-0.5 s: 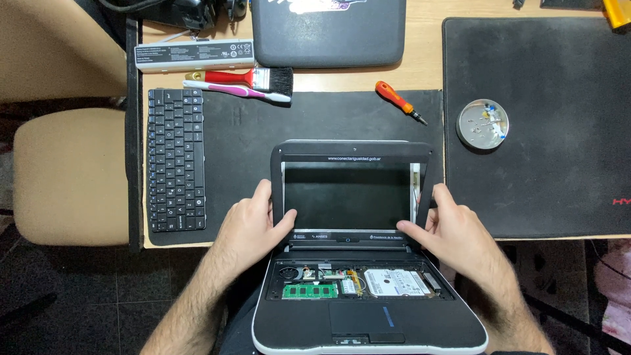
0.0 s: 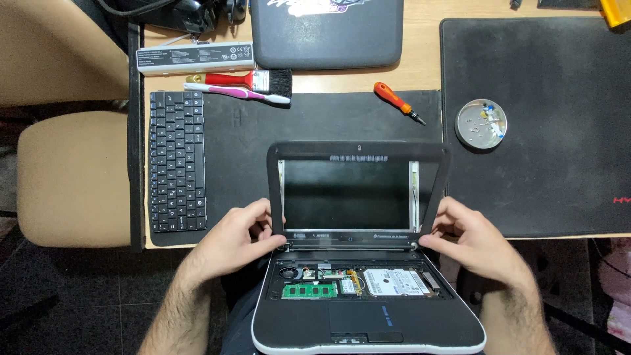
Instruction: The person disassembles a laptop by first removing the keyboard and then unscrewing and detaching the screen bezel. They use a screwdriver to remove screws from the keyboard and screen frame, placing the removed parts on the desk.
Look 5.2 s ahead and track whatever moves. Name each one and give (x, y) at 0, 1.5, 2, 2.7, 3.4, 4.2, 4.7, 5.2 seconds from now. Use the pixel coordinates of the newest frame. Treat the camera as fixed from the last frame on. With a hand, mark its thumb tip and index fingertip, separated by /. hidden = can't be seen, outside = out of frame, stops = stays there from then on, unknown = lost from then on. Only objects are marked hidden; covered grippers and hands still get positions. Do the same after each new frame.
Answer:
black screen bezel: (355, 196) (364, 237) (373, 145) (357, 220) (358, 214) (227, 122) (176, 161) (190, 163)
pink and white toothbrush: (237, 92) (237, 92) (237, 92) (237, 92) (237, 92) (237, 92) (226, 89) (249, 86)
red-handled paintbrush: (243, 80) (243, 80) (243, 80) (243, 80) (243, 80) (243, 80) (229, 79) (252, 77)
left hand: (283, 240)/(267, 232) (279, 189)/(282, 191) (288, 200)/(287, 195) (274, 183)/(273, 184) (287, 192)/(281, 181) (210, 208)/(201, 192) (132, 199)/(120, 178) (150, 193)/(128, 184)
right hand: (421, 241)/(430, 230) (427, 192)/(441, 200) (432, 182)/(447, 167) (425, 182)/(440, 195) (426, 182)/(442, 194) (280, 138)/(278, 115) (262, 119)/(247, 105) (286, 121)/(273, 98)

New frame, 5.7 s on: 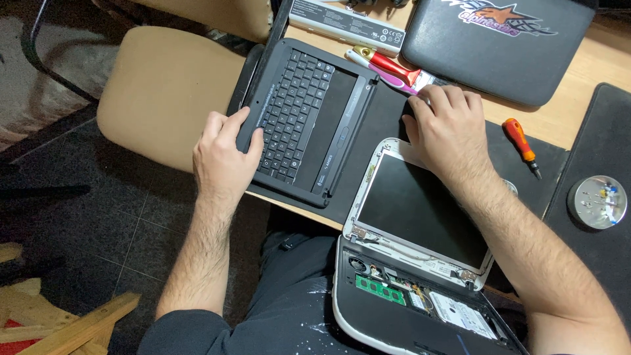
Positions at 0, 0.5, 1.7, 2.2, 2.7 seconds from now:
orange screwdriver: (522, 145) (522, 145) (522, 145) (530, 146) (544, 172)
left hand: (257, 132)/(247, 111) (314, 144)/(307, 107) (346, 170)/(343, 136) (415, 189)/(425, 160) (411, 186)/(415, 156)
right hand: (408, 119)/(413, 103) (416, 113)/(411, 105) (509, 135)/(524, 151) (538, 158)/(537, 145) (534, 171)/(537, 178)

